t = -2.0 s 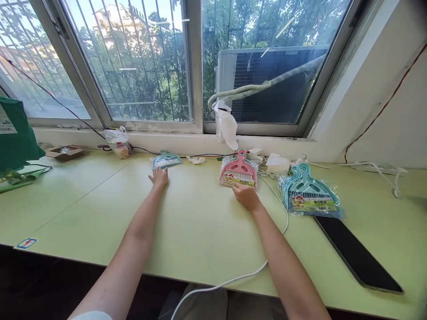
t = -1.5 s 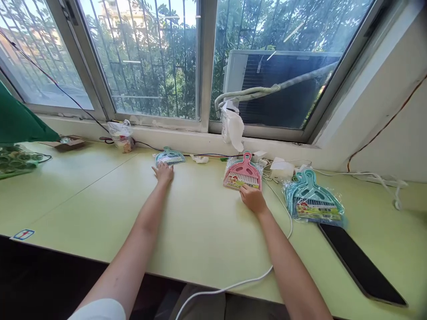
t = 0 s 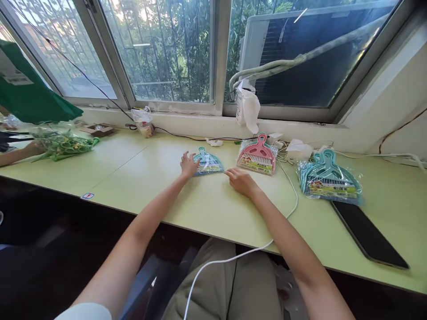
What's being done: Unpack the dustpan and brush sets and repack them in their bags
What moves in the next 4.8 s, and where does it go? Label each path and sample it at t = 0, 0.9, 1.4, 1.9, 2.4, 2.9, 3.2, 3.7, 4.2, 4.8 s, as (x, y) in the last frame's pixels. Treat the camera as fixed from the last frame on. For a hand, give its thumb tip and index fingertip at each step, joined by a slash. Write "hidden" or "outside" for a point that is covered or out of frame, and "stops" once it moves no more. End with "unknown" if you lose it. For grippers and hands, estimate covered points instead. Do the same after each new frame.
teal dustpan: (207, 162) (215, 168) (212, 161) (219, 157) (225, 160) (228, 160) (225, 162) (227, 163) (230, 162) (212, 153)
teal hand brush: (207, 161) (214, 167) (211, 160) (218, 156) (224, 159) (227, 159) (225, 161) (226, 162) (229, 160) (212, 153)
colorful paper label card: (209, 168) (214, 174) (215, 167) (222, 165) (232, 166) (235, 166) (233, 166) (233, 166) (236, 165) (224, 177)
clear plastic bag: (207, 162) (215, 166) (212, 160) (219, 156) (224, 156) (224, 156) (216, 154) (192, 151) stops
left hand: (197, 159)/(194, 156) (209, 164)/(204, 164) (202, 158)/(202, 156) (205, 157)/(205, 148) (209, 160)/(213, 154) (209, 164)/(209, 167) (203, 156)/(204, 158) (177, 155)/(173, 150) (218, 157)/(216, 158) (200, 145)/(201, 152)
right hand: (233, 178)/(226, 174) (227, 177)/(219, 174) (224, 177)/(226, 179) (231, 165)/(231, 164) (233, 165)/(236, 162) (236, 165)/(239, 164) (234, 165)/(237, 164) (235, 165)/(238, 163) (238, 164)/(240, 163) (224, 173)/(225, 174)

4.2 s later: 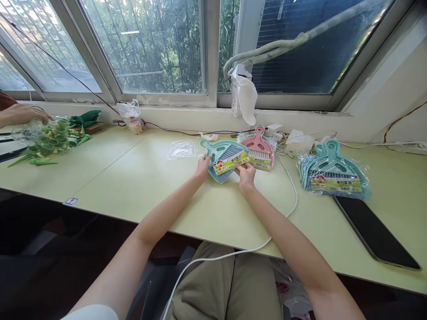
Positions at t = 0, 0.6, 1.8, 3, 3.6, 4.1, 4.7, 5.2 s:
teal dustpan: (225, 158) (206, 149) (230, 157) (209, 144) (198, 170) stops
teal hand brush: (225, 156) (206, 149) (233, 154) (229, 163) (244, 185) stops
colorful paper label card: (231, 163) (218, 177) (204, 201) stops
left hand: (213, 154)/(212, 154) (193, 141)/(194, 148) (225, 160)/(225, 154) (189, 134)/(194, 138) (198, 158)/(196, 161) (194, 157)/(196, 159) stops
right hand: (234, 160)/(237, 159) (220, 171)/(221, 171) (228, 160)/(232, 160) (228, 159)/(232, 159) (236, 170)/(246, 172) (239, 175)/(248, 173) (246, 165)/(248, 169) (242, 169)/(246, 171)

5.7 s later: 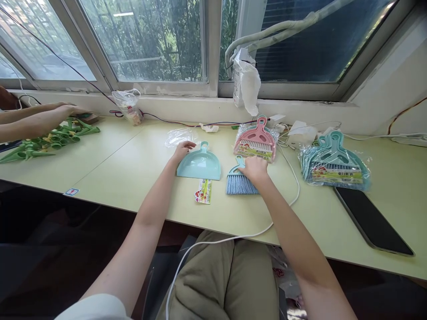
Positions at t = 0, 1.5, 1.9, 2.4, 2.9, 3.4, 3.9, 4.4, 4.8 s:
teal dustpan: (200, 164) (202, 146) (224, 165) (233, 164) (232, 166) (222, 153) (204, 142) (205, 144) (206, 146)
teal hand brush: (241, 178) (235, 167) (230, 165) (233, 165) (232, 167) (222, 154) (204, 142) (205, 144) (206, 146)
colorful paper label card: (204, 191) (204, 191) (204, 191) (204, 191) (204, 191) (204, 191) (194, 187) (197, 199) (205, 199)
left hand: (189, 152)/(196, 147) (194, 135)/(193, 137) (228, 152)/(230, 149) (230, 153)/(232, 151) (230, 155)/(231, 153) (214, 146)/(213, 145) (194, 140)/(194, 141) (195, 143)/(195, 141) (198, 143)/(198, 140)
right hand: (239, 168)/(247, 165) (235, 156)/(240, 156) (235, 154)/(237, 155) (233, 152)/(236, 147) (231, 154)/(234, 153) (204, 184)/(191, 176) (193, 204)/(185, 193) (195, 203)/(185, 198) (205, 194)/(198, 183)

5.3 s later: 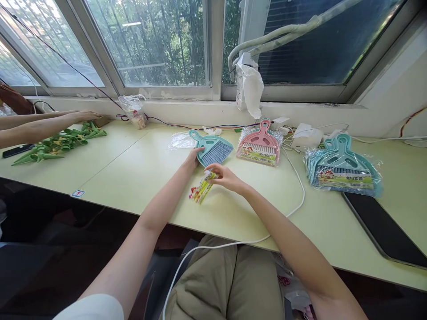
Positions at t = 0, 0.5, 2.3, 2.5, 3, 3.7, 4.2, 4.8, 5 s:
teal dustpan: (213, 149) (219, 156) (215, 155) (214, 159) (222, 158) (225, 158) stops
teal hand brush: (213, 149) (218, 155) (214, 154) (212, 158) (221, 158) (224, 157) stops
colorful paper label card: (203, 187) (227, 164) (227, 156) (223, 160) (229, 160) (232, 158) stops
clear plastic bag: (181, 141) (181, 141) (181, 141) (181, 141) (184, 143) (192, 132) (204, 130) (200, 130) (213, 130)
left hand: (206, 148)/(206, 145) (214, 154)/(213, 150) unknown
right hand: (208, 182)/(206, 172) (231, 162)/(236, 147) (221, 161)/(224, 158) (219, 164)/(222, 161) (226, 163)/(228, 160) (230, 162)/(231, 160) stops

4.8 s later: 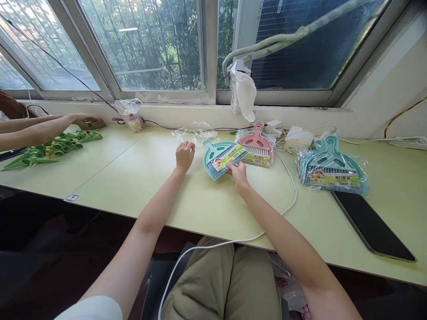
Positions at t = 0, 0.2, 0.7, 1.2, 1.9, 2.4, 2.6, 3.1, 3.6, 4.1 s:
teal dustpan: (223, 157) (221, 158) (225, 151) (227, 149) (228, 148) (228, 150) (229, 151) (229, 152) (223, 157) (221, 157)
teal hand brush: (222, 156) (221, 157) (223, 149) (226, 148) (227, 147) (227, 149) (228, 150) (228, 151) (222, 155) (220, 156)
clear plastic bag: (194, 134) (205, 135) (207, 131) (216, 141) (220, 142) (220, 143) (222, 144) (219, 146) (214, 149) (211, 151)
left hand: (194, 147)/(196, 149) (202, 150)/(204, 152) (189, 139)/(194, 139) (214, 152)/(219, 154) (219, 154)/(221, 149) (217, 154)/(206, 140) (219, 152)/(214, 141) (218, 160)/(224, 158) (220, 164)/(228, 153) (219, 161)/(226, 149)

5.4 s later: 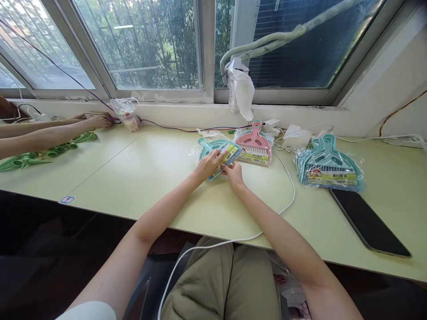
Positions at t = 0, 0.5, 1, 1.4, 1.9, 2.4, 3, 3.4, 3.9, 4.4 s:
teal dustpan: (220, 156) (232, 148) (234, 147) (236, 143) (233, 139) (234, 139) (234, 139) (234, 139) (234, 139) (244, 140)
teal hand brush: (220, 154) (231, 147) (233, 146) (235, 142) (233, 138) (233, 138) (234, 138) (234, 138) (233, 138) (244, 139)
colorful paper label card: (226, 158) (238, 155) (237, 154) (240, 151) (237, 149) (238, 149) (238, 149) (238, 148) (237, 149) (245, 147)
clear plastic bag: (212, 148) (227, 146) (231, 144) (233, 141) (231, 136) (231, 136) (232, 136) (232, 137) (232, 137) (244, 140)
left hand: (219, 161)/(227, 152) (223, 161)/(228, 154) (212, 146)/(214, 147) (223, 152)/(225, 150) (221, 151)/(218, 147) (223, 152)/(218, 149) (223, 152)/(218, 149) (224, 152)/(218, 149) (223, 153)/(218, 150) (237, 164)/(239, 160)
right hand: (220, 164)/(224, 161) (230, 160)/(235, 159) (232, 156)/(238, 155) (235, 153)/(241, 150) (230, 155)/(238, 148) (232, 153)/(239, 148) (233, 154)/(238, 149) (233, 154)/(239, 148) (235, 153)/(238, 150) (244, 149)/(248, 148)

